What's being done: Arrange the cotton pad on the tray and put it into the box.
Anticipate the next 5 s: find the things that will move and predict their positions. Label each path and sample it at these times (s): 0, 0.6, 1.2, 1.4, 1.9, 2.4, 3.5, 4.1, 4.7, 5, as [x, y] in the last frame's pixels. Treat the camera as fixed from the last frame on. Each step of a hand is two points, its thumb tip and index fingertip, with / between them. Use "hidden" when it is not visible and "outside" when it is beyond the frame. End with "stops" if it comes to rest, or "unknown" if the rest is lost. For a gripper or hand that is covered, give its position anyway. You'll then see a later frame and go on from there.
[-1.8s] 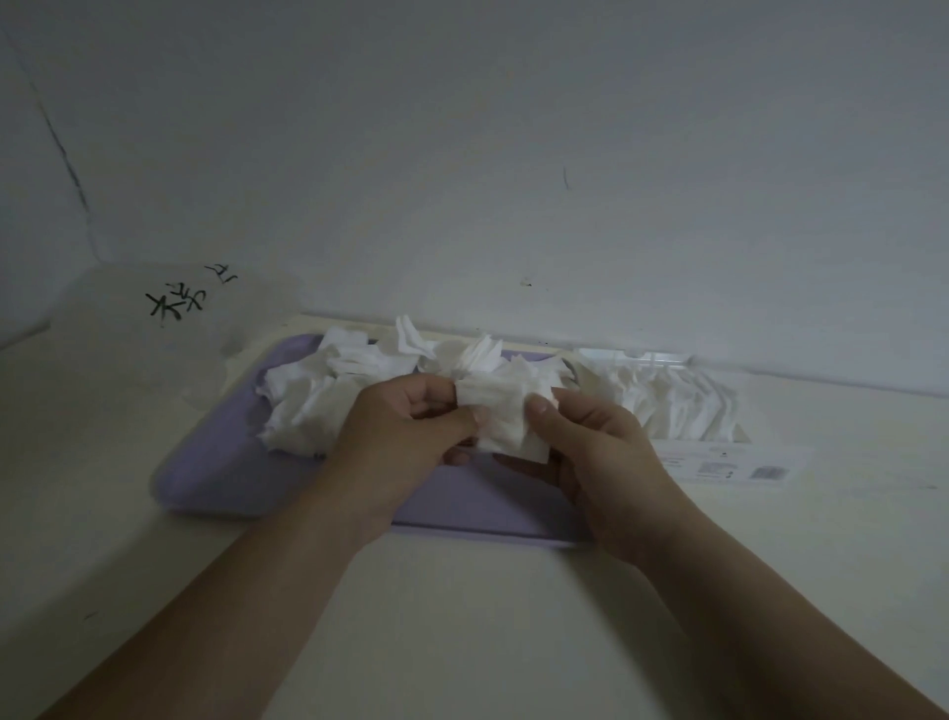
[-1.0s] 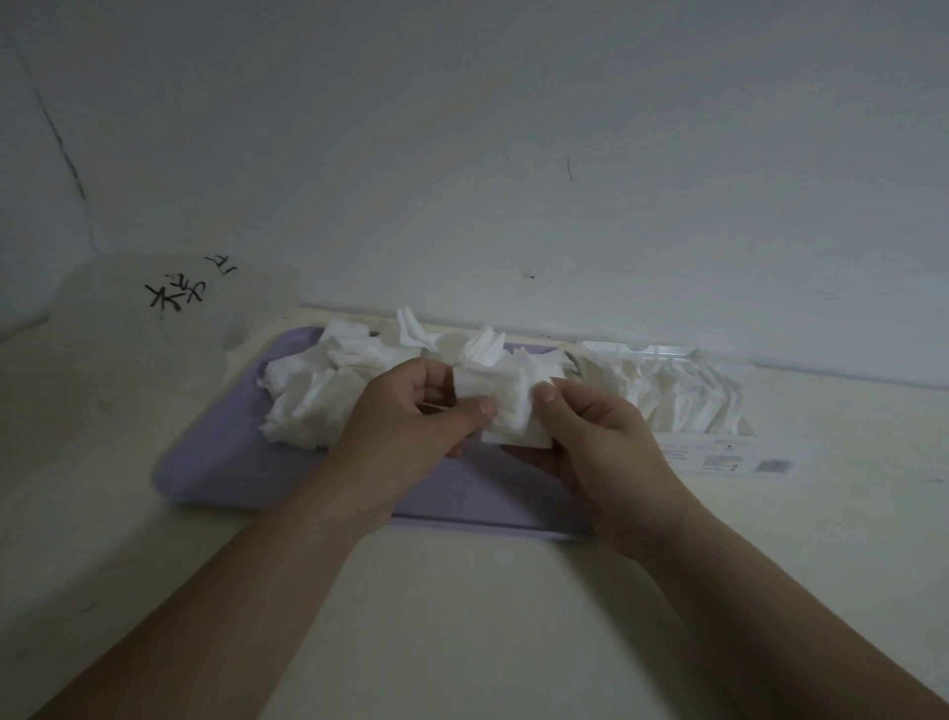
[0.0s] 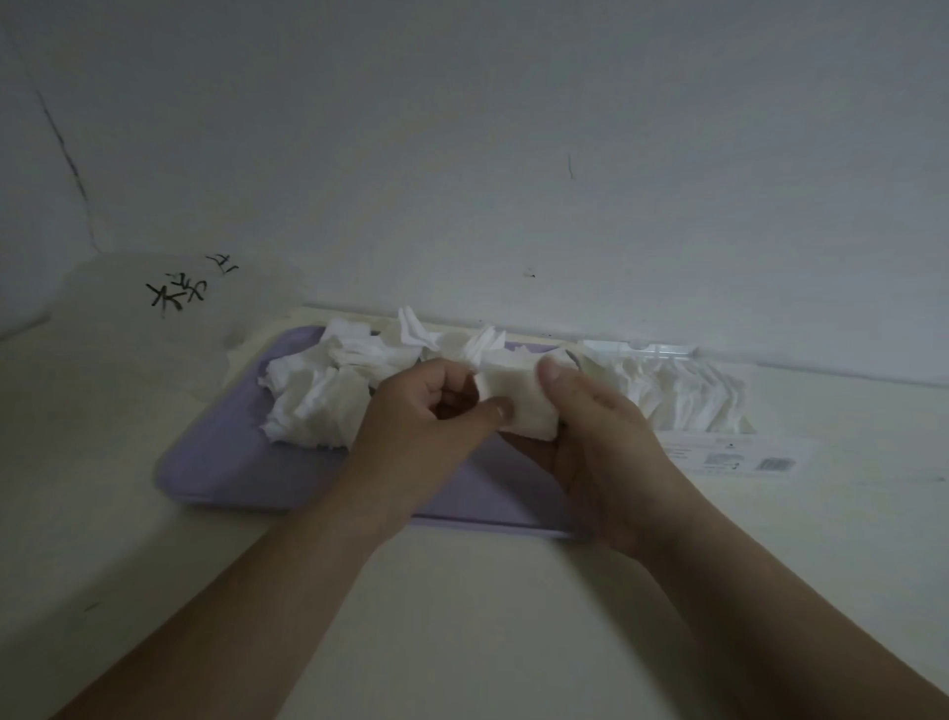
stack of white cotton pads: [517, 401] [531, 398] [521, 395] [527, 402] [517, 422] [523, 436] [509, 418] [525, 425] [518, 411] [505, 409]
left hand: [503, 405]/[489, 407] [483, 398]/[488, 383] [490, 396]/[481, 406] [495, 410]/[486, 416] [495, 457]/[514, 413] [513, 452]/[510, 378] [415, 416]/[416, 405] [444, 454]/[427, 442] [491, 408]/[505, 400] [494, 409]/[479, 417]
right hand: [538, 374]/[502, 374] [535, 392]/[510, 373] [546, 389]/[509, 370] [517, 385]/[504, 374] [511, 457]/[511, 380] [540, 407]/[520, 386] [527, 443]/[512, 400] [530, 438]/[521, 398] [528, 430]/[540, 382] [523, 426]/[523, 387]

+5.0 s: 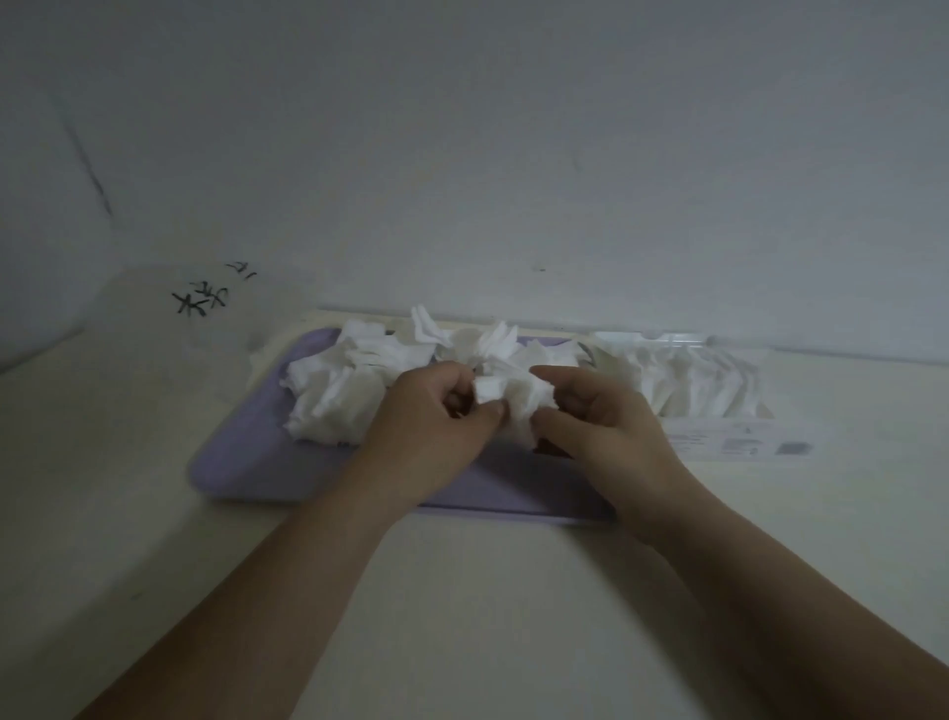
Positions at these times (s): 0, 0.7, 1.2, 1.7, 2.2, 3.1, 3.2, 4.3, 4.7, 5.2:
stack of white cotton pads: [515, 401] [547, 394] [539, 392] [506, 395] [496, 418] [514, 422] [517, 420] [696, 309] [759, 325] [729, 366]
left hand: [504, 401]/[489, 410] [459, 422]/[458, 370] [485, 438]/[456, 398] [482, 417]/[489, 376] [488, 455]/[476, 420] [523, 475]/[520, 396] [514, 472]/[527, 400] [750, 322]/[745, 297] [752, 365]/[749, 365] [726, 386]/[710, 400]
right hand: [533, 417]/[532, 379] [543, 390]/[562, 353] [541, 408]/[560, 357] [527, 418]/[549, 379] [492, 466]/[517, 378] [545, 478]/[526, 376] [542, 474]/[531, 366] [747, 316]/[723, 303] [814, 293]/[810, 326] [776, 352]/[801, 363]

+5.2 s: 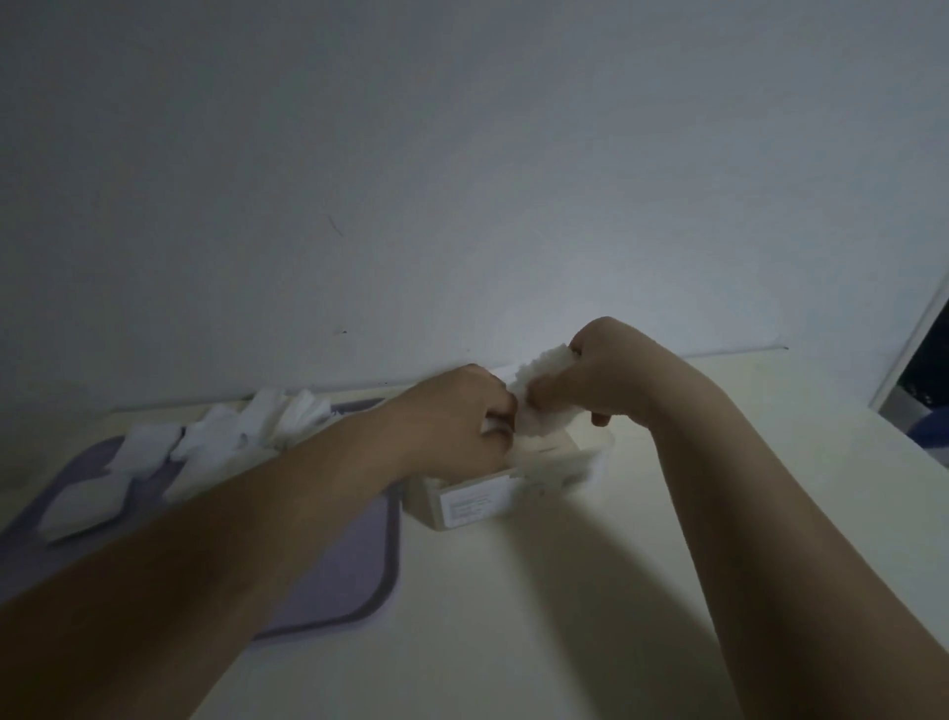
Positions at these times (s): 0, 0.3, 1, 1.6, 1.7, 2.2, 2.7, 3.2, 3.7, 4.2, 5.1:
stack of white cotton pads: [546, 392] [522, 425] [531, 424] [510, 429] [509, 429] [548, 415] stops
stack of white cotton pads: hidden hidden hidden hidden hidden hidden [185, 455] [207, 491] [183, 488] [258, 482] [266, 504]
left hand: [499, 433]/[487, 450] [491, 438]/[507, 448] [467, 437]/[473, 410] [459, 427]/[462, 444] [452, 426]/[465, 436] [233, 481]/[273, 467] [146, 493]/[162, 456] [155, 515]/[184, 503] [134, 546]/[105, 539] [229, 474]/[231, 449] [253, 510]/[241, 488]
right hand: [534, 391]/[565, 395] [549, 420]/[551, 405] [512, 409]/[555, 392] [525, 390]/[530, 397] [519, 373]/[524, 378] [324, 458]/[314, 433] [157, 485]/[180, 399] [202, 516]/[246, 486] [208, 507]/[201, 449] [278, 500]/[307, 451] [312, 498]/[282, 468]

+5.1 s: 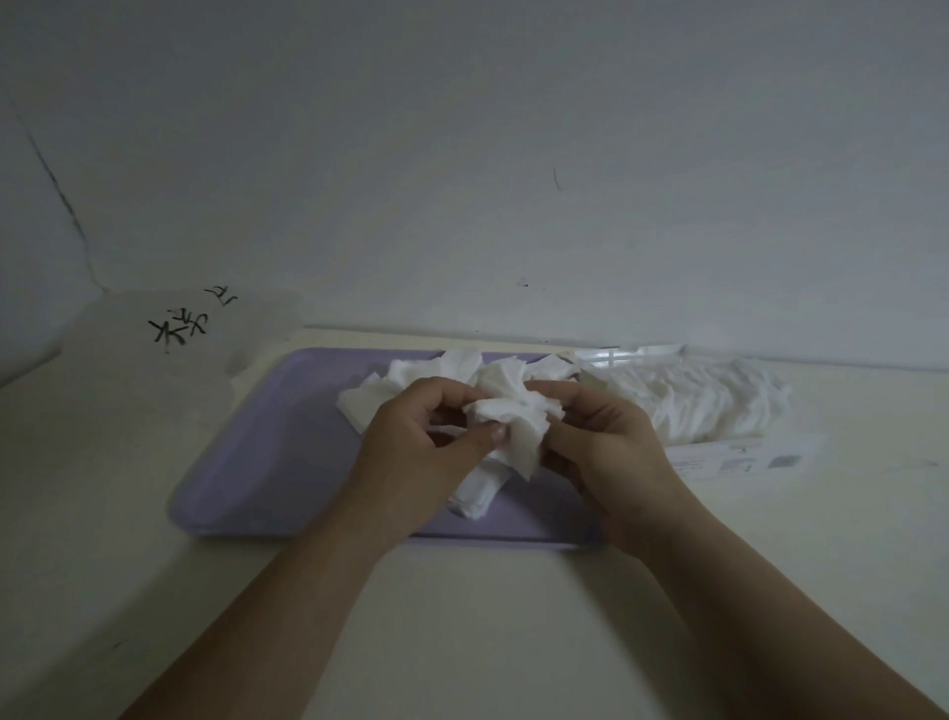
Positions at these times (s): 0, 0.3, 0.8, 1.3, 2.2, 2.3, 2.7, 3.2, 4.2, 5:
stack of white cotton pads: [513, 426] [526, 430] [529, 443] [515, 444] [517, 426] [507, 423] [521, 431] [539, 426] [497, 445] [501, 446]
left hand: [499, 429]/[488, 408] [512, 444]/[490, 389] [520, 459]/[515, 425] [512, 436]/[516, 417] [501, 446]/[497, 414] [500, 436]/[495, 411] [487, 461]/[469, 437] [482, 455]/[465, 416] [486, 468]/[474, 408] [368, 409]/[367, 398]
right hand: [537, 430]/[522, 398] [535, 398]/[523, 418] [550, 396]/[545, 411] [533, 412]/[527, 397] [544, 417]/[519, 387] [537, 428]/[502, 396] [517, 432]/[526, 395] [529, 439]/[551, 391] [491, 474]/[503, 421] [510, 461]/[505, 405]

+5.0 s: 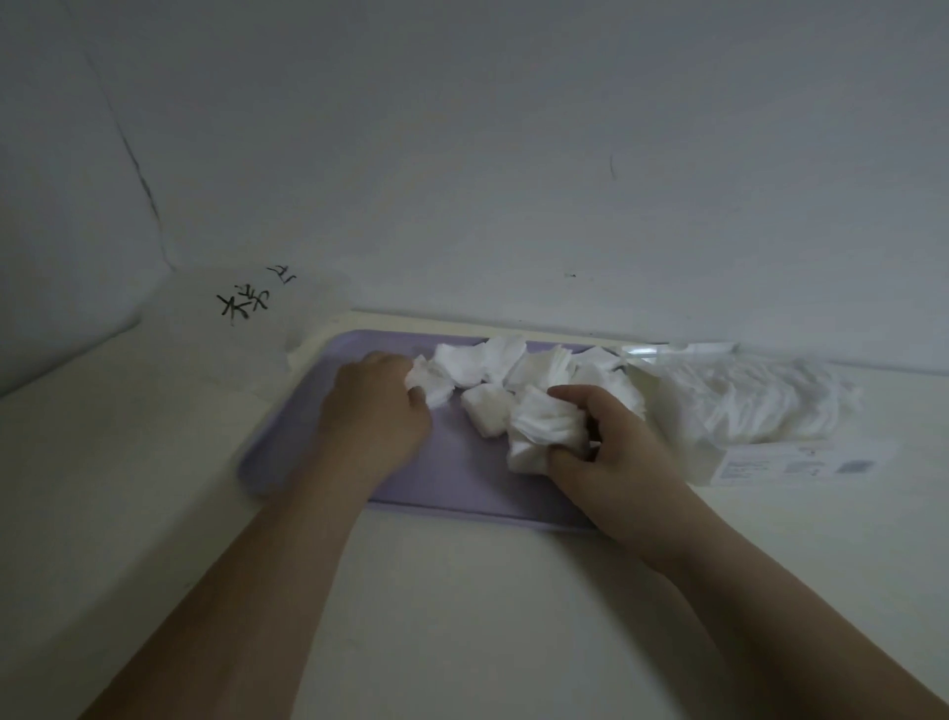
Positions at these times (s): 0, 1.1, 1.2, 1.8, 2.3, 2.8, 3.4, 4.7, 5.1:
stack of white cotton pads: [546, 429] [548, 421] [546, 420] [534, 436] [541, 424] [577, 411] [553, 416] [548, 423] [544, 410]
left hand: [414, 388]/[412, 379] [449, 375]/[459, 368] [491, 407]/[504, 397] [515, 459]/[514, 428] [526, 428]/[509, 417] [501, 421]/[477, 441] [533, 450]/[529, 416] [467, 392]/[452, 385] [490, 414]/[493, 387]
right hand: [554, 445]/[551, 390] [550, 427]/[565, 383] [545, 426]/[564, 384] [554, 445]/[557, 398] [526, 450]/[548, 397] [568, 413]/[595, 371] [546, 426]/[580, 373] [542, 436]/[567, 380] [542, 423]/[576, 372]

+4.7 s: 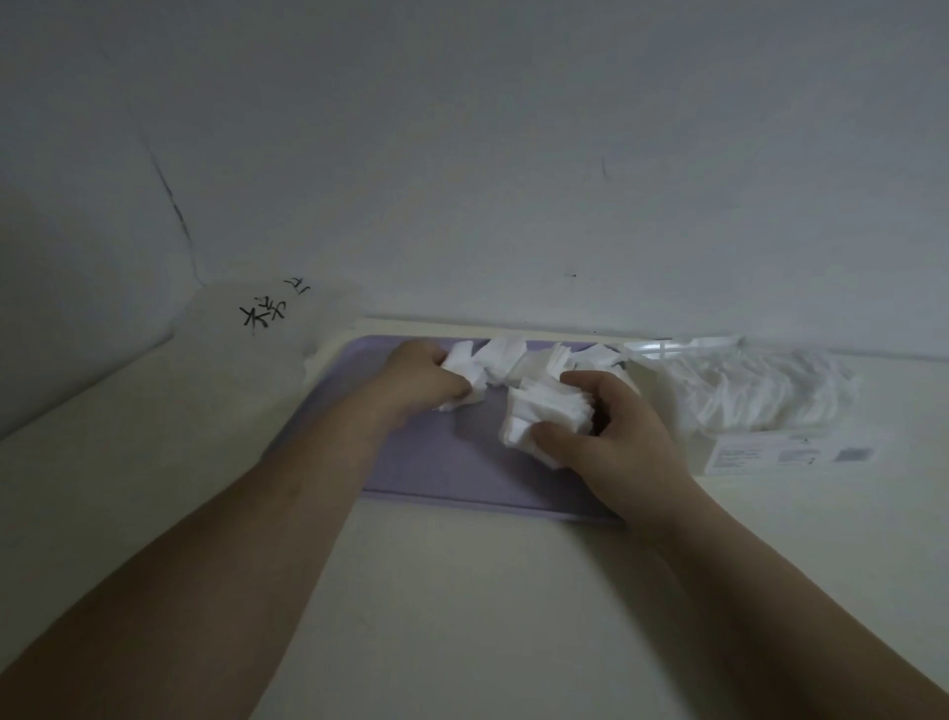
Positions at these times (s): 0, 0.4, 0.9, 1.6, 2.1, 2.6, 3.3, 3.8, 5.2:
stack of white cotton pads: [544, 417] [540, 405] [525, 433] [534, 424] [518, 431] [518, 435] [532, 426] [564, 390] [767, 376]
left hand: [470, 390]/[457, 385] [485, 409]/[489, 384] [495, 460]/[497, 432] [463, 420]/[461, 401] [519, 468]/[502, 445] [510, 493]/[501, 380] [551, 475]/[548, 416] [563, 426]/[555, 387] [734, 397]/[734, 372]
right hand: [537, 429]/[562, 376] [536, 417]/[571, 368] [548, 437]/[561, 374] [537, 440]/[556, 380] [501, 482]/[532, 387] [539, 482]/[528, 404] [524, 457]/[536, 367] [572, 418]/[548, 374] [761, 369]/[796, 390]

